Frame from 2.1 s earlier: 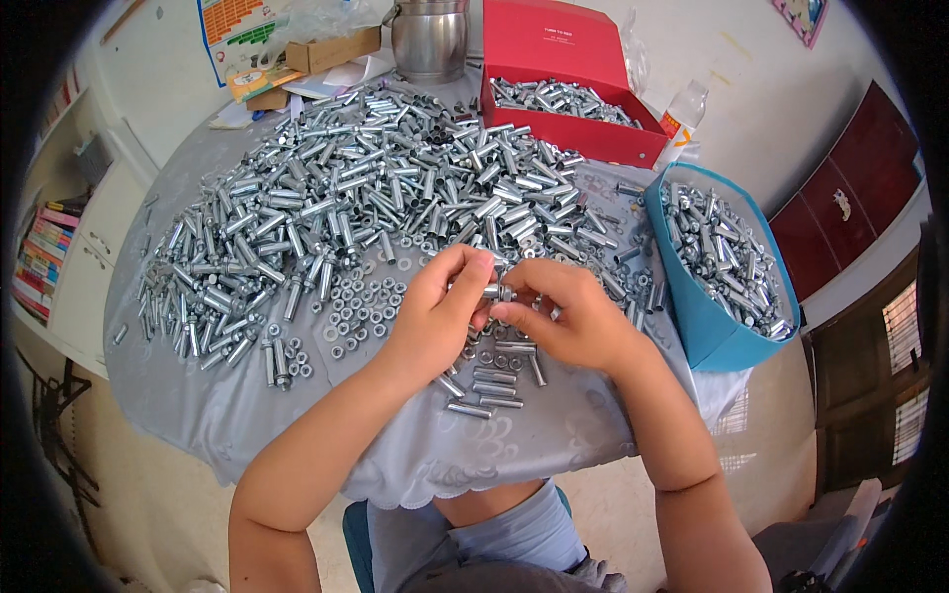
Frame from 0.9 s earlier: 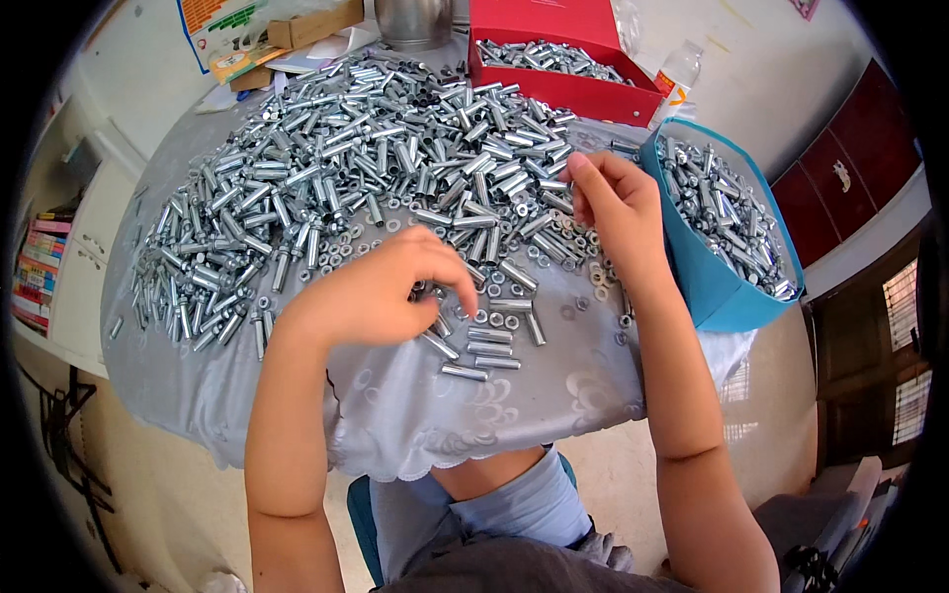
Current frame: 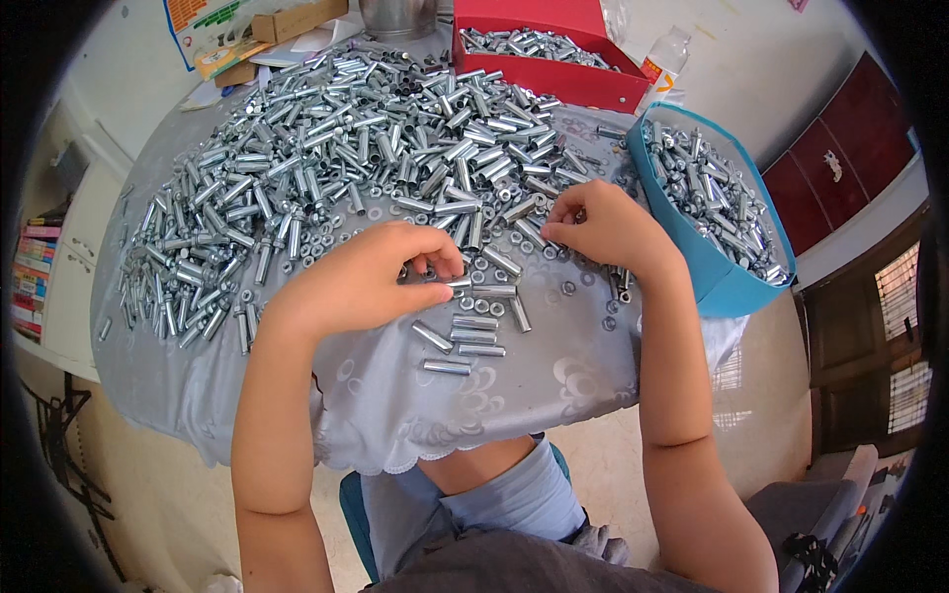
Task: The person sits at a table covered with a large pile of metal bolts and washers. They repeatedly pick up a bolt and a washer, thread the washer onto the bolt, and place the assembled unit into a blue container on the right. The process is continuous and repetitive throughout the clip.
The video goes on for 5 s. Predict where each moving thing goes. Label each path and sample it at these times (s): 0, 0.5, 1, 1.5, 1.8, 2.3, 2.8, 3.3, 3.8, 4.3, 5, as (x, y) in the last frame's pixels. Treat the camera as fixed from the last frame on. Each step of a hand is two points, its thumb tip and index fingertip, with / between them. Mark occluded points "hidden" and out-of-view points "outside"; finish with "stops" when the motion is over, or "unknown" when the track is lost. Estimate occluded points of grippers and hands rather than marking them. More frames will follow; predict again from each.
silver metal bolt sleeve: (458, 283) (486, 223) (464, 200) (464, 200) (450, 215) (471, 224) (475, 206) (458, 206) (460, 209) (454, 206) (464, 210)
silver threaded bolt: (552, 227) (527, 214) (499, 255) (492, 198) (487, 212) (511, 206) (487, 214) (469, 231) (476, 235) (471, 224) (479, 230)
flat metal washer: hidden hidden hidden hidden hidden hidden hidden hidden (547, 230) (521, 214) (486, 231)
left hand: (446, 301)/(452, 277) (480, 238)/(489, 204) (456, 200)/(468, 174) (454, 218)/(460, 188) (460, 227)/(461, 201) (470, 241)/(463, 193) (487, 243)/(482, 187) (458, 202)/(462, 174) (455, 198)/(455, 172) (441, 190)/(445, 172) (447, 195)/(453, 181)
right hand: (555, 233)/(564, 227) (542, 225)/(555, 222) (501, 260)/(505, 257) (510, 218)/(512, 210) (504, 231)/(507, 219) (508, 217)/(505, 187) (516, 201)/(517, 158) (571, 244)/(564, 225) (550, 240)/(554, 224) (531, 221)/(534, 213) (498, 238)/(505, 235)

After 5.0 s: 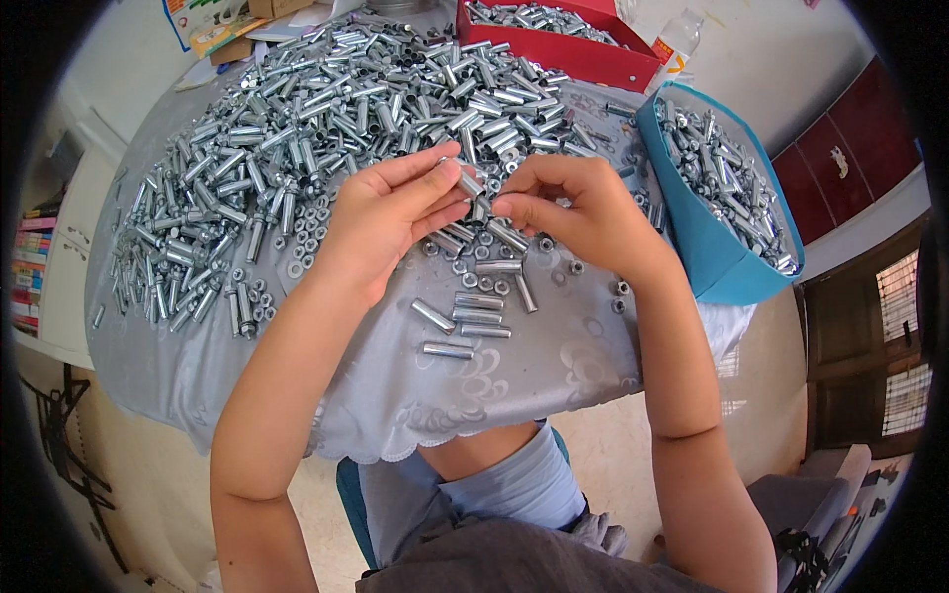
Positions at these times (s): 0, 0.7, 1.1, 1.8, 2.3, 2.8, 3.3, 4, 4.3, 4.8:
silver metal bolt sleeve: (467, 182) (472, 188) (475, 183) (491, 172) (490, 207) (464, 205) (438, 203) (446, 209) (462, 228) (448, 223)
silver threaded bolt: (483, 203) (488, 207) (490, 198) (508, 167) (495, 174) (480, 183) (464, 191) (471, 201) hidden hidden
flat metal washer: (491, 205) (489, 213) (490, 202) (508, 167) (503, 184) hidden hidden hidden hidden hidden
small metal lock washer: hidden hidden hidden hidden hidden hidden (570, 208) (537, 198) (502, 212) (492, 201)
left hand: (450, 165)/(456, 152) (457, 171)/(463, 159) (456, 166)/(466, 161) (462, 168)/(475, 177) (484, 169)/(505, 185) (477, 167)/(482, 212) (452, 173)/(457, 209) (464, 184)/(468, 218) (483, 200)/(490, 235) (470, 190)/(473, 230)
right hand: (505, 211)/(511, 209) (498, 227)/(516, 215) (499, 216)/(523, 196) (522, 172)/(529, 160) (513, 188)/(514, 171) (509, 196)/(513, 177) (577, 214)/(584, 202) (543, 210)/(557, 211) (510, 208)/(504, 214) (498, 207)/(500, 201)

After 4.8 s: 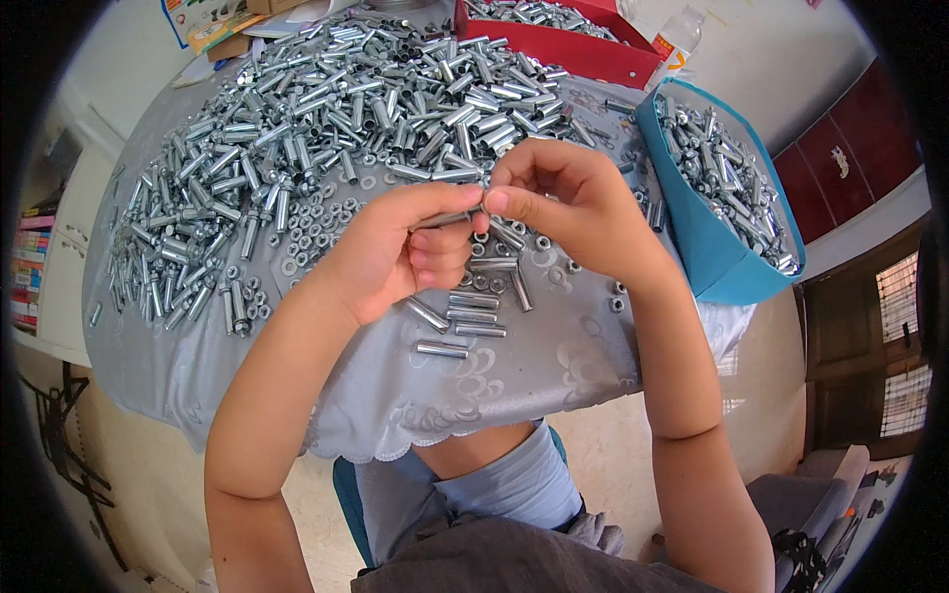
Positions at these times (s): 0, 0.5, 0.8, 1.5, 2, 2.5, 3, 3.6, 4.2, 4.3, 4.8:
silver metal bolt sleeve: (442, 219) (439, 209) (437, 203) (433, 191) (428, 195) (445, 200) (439, 196) (444, 194) (446, 200) stops
silver threaded bolt: hidden hidden hidden (456, 179) (453, 185) (459, 190) (466, 194) (471, 193) (473, 199) stops
silver hex nut: hidden hidden hidden hidden (552, 208) (490, 174) (466, 194) (471, 193) (472, 201) stops
left hand: (464, 185)/(467, 226) (475, 182)/(468, 223) (488, 186)/(492, 227) (447, 160)/(455, 185) (446, 167)/(454, 184) (460, 176)/(467, 186) (445, 164)/(457, 181) (452, 166)/(453, 184) (459, 171)/(462, 191) stops
right hand: (493, 203)/(495, 197) (496, 215)/(491, 197) (493, 218)/(492, 197) (565, 168)/(572, 163) (564, 213)/(573, 200) (507, 187)/(502, 159) (479, 208)/(473, 174) (488, 208)/(489, 178) (493, 218)/(492, 183) (498, 215)/(497, 182) (490, 223)/(488, 186)

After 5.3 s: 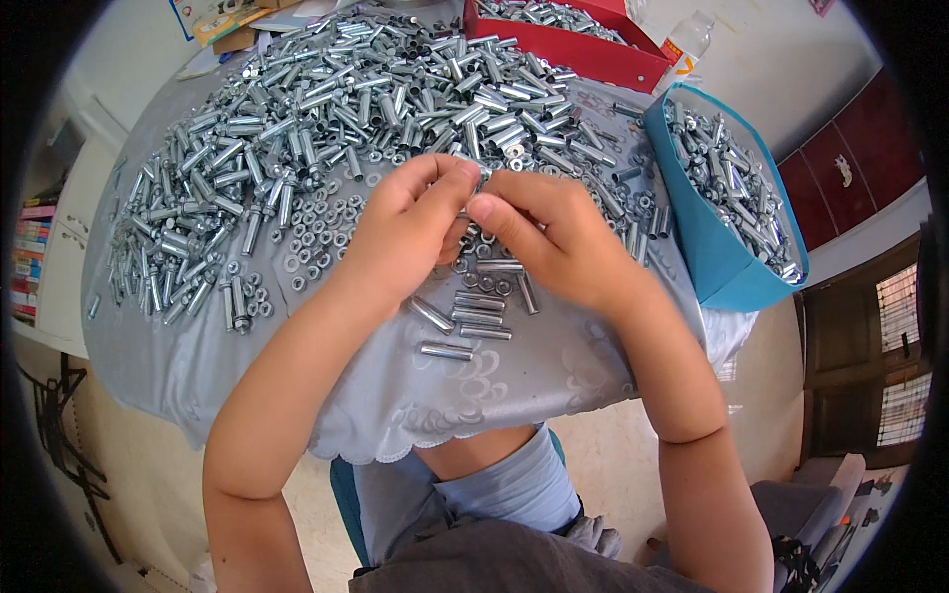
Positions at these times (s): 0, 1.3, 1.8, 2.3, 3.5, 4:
silver metal bolt sleeve: (466, 212) (490, 209) (501, 399) hidden hidden hidden
left hand: (470, 169)/(479, 183) (491, 183)/(452, 218) (518, 403)/(518, 378) (308, 83)/(340, 96) (470, 198)/(456, 179) (453, 180)/(442, 162)
right hand: (475, 212)/(480, 213) (518, 161)/(521, 232) (645, 93)/(621, 145) (648, 96)/(632, 141) (666, 93)/(654, 127) (657, 99)/(644, 106)

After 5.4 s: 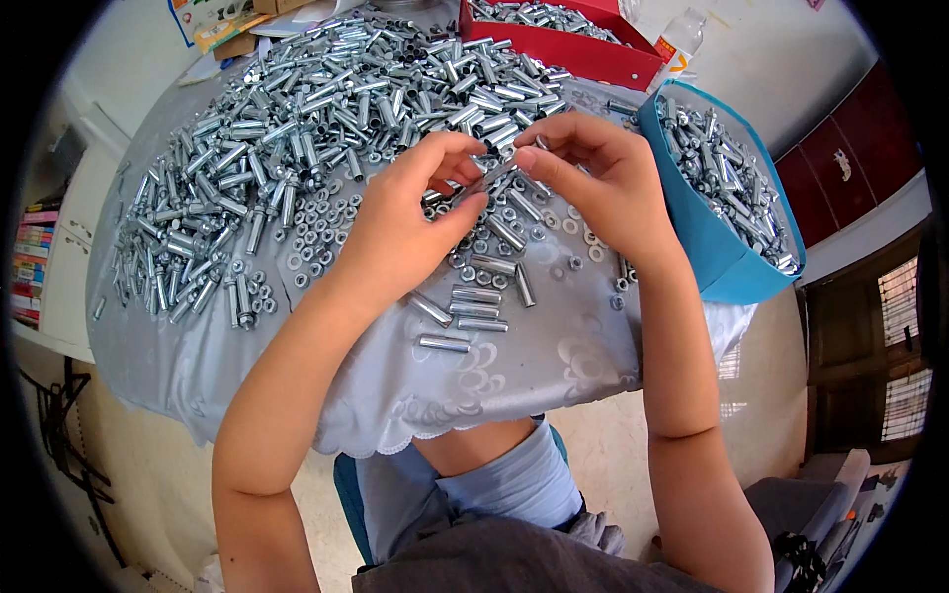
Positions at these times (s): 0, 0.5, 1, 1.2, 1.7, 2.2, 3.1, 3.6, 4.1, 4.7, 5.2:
silver metal bolt sleeve: (491, 176) (502, 171) (490, 184) (475, 188) (471, 163) (455, 174) (431, 172) (428, 170) (437, 174) hidden hidden
silver threaded bolt: (522, 153) (539, 144) (528, 157) (495, 174) (481, 196) (474, 183) (459, 157) (455, 154) (460, 158) hidden hidden
small metal washer: hidden hidden hidden hidden hidden hidden hidden (549, 219) (547, 216) (511, 185) (521, 212)
left hand: (482, 203)/(480, 151) (490, 210)/(483, 150) (488, 206)/(472, 136) (489, 199)/(464, 123) (459, 153)/(465, 121) (492, 178)/(489, 191) (443, 141)/(406, 202) (435, 137)/(401, 200) (443, 138)/(410, 202) (489, 169)/(450, 229) (497, 207)/(462, 256)
right hand: (524, 163)/(526, 146) (534, 150)/(534, 140) (524, 168)/(526, 150) (512, 180)/(507, 141) (490, 213)/(490, 203) (508, 180)/(504, 207) (559, 226)/(573, 206) (563, 223)/(570, 212) (559, 220)/(568, 211) (522, 191)/(518, 171) (528, 210)/(517, 199)

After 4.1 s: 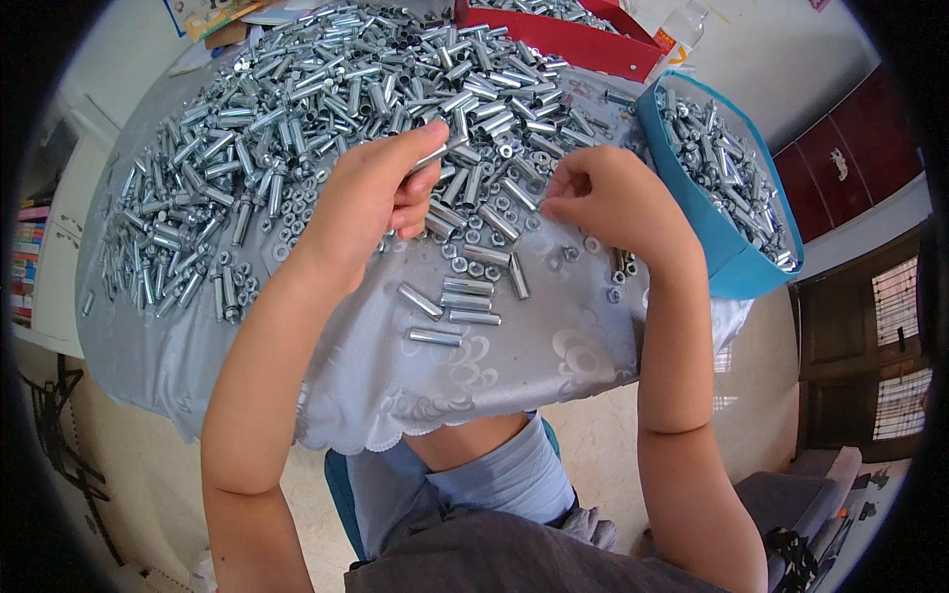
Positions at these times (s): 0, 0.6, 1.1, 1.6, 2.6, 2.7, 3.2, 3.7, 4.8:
silver metal bolt sleeve: (429, 159) hidden hidden hidden (423, 175) (413, 181) hidden hidden (397, 212)
small metal washer: (543, 205) (507, 170) (518, 199) (495, 165) hidden hidden hidden hidden hidden
silver hex nut: hidden hidden hidden hidden hidden hidden (532, 226) (500, 187) (479, 180)
left hand: (436, 121)/(400, 188) (484, 153)/(442, 216) (492, 193)/(455, 245) (477, 155)/(444, 220) (447, 142)/(443, 188) (438, 148)/(432, 190) (444, 158)/(430, 200) (465, 176)/(457, 219) (448, 153)/(417, 225)
right hand: (555, 209)/(565, 199) (519, 177)/(514, 157) (525, 196)/(514, 185) (504, 177)/(502, 173) (520, 153)/(522, 142) (527, 190)/(534, 178) (546, 239)/(541, 212) (515, 208)/(512, 181) (479, 194)/(475, 190)

